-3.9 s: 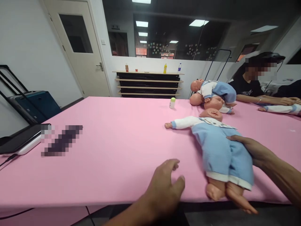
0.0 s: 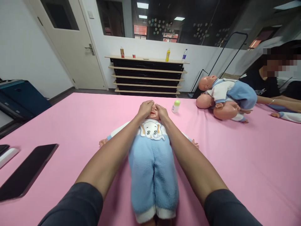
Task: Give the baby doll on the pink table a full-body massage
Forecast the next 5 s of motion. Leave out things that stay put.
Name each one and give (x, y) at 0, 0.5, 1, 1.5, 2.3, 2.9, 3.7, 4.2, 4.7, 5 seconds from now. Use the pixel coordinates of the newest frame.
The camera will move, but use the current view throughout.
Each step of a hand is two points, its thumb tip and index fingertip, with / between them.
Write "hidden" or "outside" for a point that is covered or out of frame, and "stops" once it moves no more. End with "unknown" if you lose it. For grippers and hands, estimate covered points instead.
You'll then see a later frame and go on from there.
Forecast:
baby doll in blue and white elephant romper: (152, 157) (150, 152) (149, 152) (149, 151) (149, 151) (149, 149) (150, 149) (150, 149) stops
left hand: (153, 102)/(154, 102) (148, 108)/(148, 104) stops

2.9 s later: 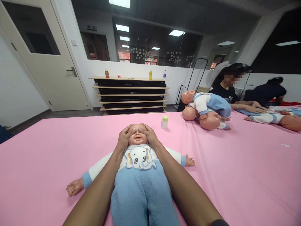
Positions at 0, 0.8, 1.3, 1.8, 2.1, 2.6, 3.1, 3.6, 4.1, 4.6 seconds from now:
right hand: (141, 129)/(141, 124) (141, 129)/(141, 124) (141, 130)/(141, 125) (141, 130)/(141, 124) (142, 128)/(141, 125) (141, 130)/(141, 125) (143, 128)/(141, 124) (144, 126)/(141, 124) (136, 144)/(143, 124) (139, 140)/(145, 124)

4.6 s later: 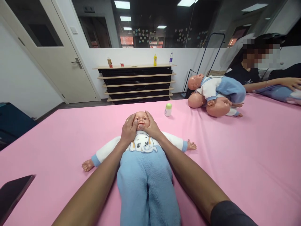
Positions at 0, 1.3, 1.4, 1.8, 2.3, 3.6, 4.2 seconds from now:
left hand: (137, 121)/(136, 114) (139, 127)/(134, 114) (140, 127)/(134, 114) (137, 124)/(134, 114) (136, 123)/(134, 114) (139, 127)/(134, 114) (140, 129)/(134, 114)
right hand: (141, 127)/(147, 112) (142, 129)/(147, 112) (142, 129)/(147, 112) (147, 121)/(146, 112) (145, 124)/(146, 112) (142, 130)/(147, 112) (143, 128)/(147, 112)

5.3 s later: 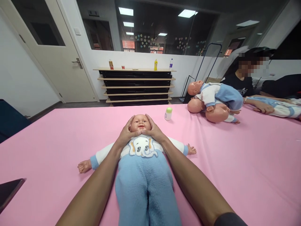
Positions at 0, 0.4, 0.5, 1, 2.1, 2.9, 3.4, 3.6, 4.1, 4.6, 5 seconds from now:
left hand: (140, 132)/(134, 116) (137, 127)/(134, 116) (139, 130)/(134, 116) (136, 126)/(134, 116) (136, 126)/(134, 116) (137, 126)/(134, 116) (133, 123)/(133, 116) (138, 128)/(134, 116) (135, 125)/(133, 116) (137, 127)/(134, 116) (140, 130)/(133, 116)
right hand: (143, 131)/(147, 114) (146, 127)/(147, 114) (143, 131)/(147, 114) (147, 124)/(147, 114) (146, 127)/(147, 114) (146, 124)/(147, 114) (148, 122)/(146, 114) (144, 129)/(147, 114) (148, 122)/(147, 114) (146, 125)/(147, 114) (142, 131)/(147, 114)

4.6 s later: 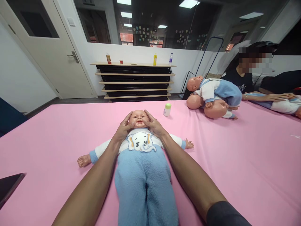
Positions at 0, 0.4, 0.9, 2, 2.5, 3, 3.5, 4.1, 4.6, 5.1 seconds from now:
right hand: (145, 121)/(146, 110) (141, 127)/(146, 110) (147, 118)/(146, 110) (142, 124)/(146, 110) (142, 125)/(146, 110) (146, 119)/(146, 110) (147, 118)/(146, 110) (146, 121)/(146, 110) (143, 127)/(147, 110) (142, 126)/(147, 110)

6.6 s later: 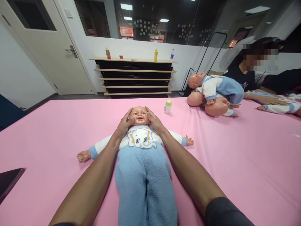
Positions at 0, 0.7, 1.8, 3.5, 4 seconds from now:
baby doll in blue and white elephant romper: (142, 161) (142, 161) (144, 164) (143, 166) (143, 170)
left hand: (136, 118)/(133, 108) (133, 116)/(132, 109) (119, 140)/(117, 139) (86, 146)/(86, 148) unknown
right hand: (146, 115)/(146, 107) (147, 115)/(146, 107) (161, 131)/(162, 130) (192, 138)/(188, 134) (178, 127)/(184, 119)

